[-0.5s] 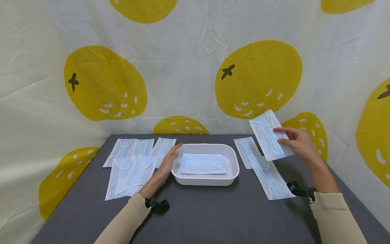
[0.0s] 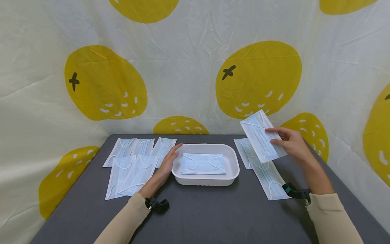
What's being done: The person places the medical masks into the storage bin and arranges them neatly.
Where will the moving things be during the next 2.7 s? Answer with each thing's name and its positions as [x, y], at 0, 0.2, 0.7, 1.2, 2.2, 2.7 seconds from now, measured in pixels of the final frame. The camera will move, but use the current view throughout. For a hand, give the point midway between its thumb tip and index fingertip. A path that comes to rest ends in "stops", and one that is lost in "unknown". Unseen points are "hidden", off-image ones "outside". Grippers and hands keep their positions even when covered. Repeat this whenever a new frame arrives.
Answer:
light blue medical mask: [263, 136] [260, 136] [252, 139] [244, 141] [215, 150] [208, 153]
right hand: [274, 135] [270, 135] [262, 137] [253, 140] [225, 145] [215, 148]

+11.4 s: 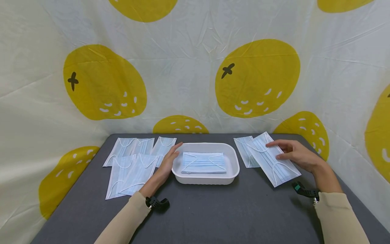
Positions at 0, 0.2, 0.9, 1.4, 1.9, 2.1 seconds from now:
light blue medical mask: [272, 159] [270, 158] [262, 157] [255, 149] [241, 143] [233, 141]
right hand: [276, 152] [275, 151] [266, 150] [257, 143] [242, 136] [236, 134]

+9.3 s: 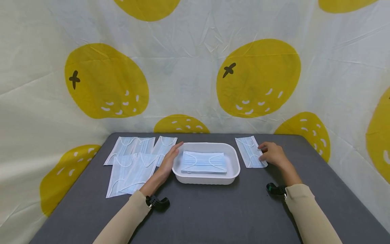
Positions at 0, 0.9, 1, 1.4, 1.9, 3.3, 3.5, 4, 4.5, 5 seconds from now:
light blue medical mask: [250, 152] [250, 150] [250, 150] [249, 150] [248, 151] [250, 146] [250, 144] [250, 140] [248, 134] [247, 131]
right hand: [264, 155] [257, 150] [257, 149] [254, 150] [252, 150] [253, 145] [253, 144] [253, 140] [252, 137] [253, 133]

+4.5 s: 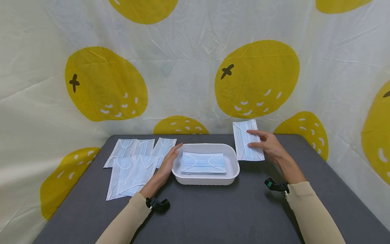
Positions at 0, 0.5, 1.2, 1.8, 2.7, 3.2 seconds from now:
light blue medical mask: [248, 140] [248, 138] [246, 135] [241, 137] [225, 137] [210, 142]
right hand: [252, 138] [252, 135] [250, 132] [245, 134] [228, 136] [214, 141]

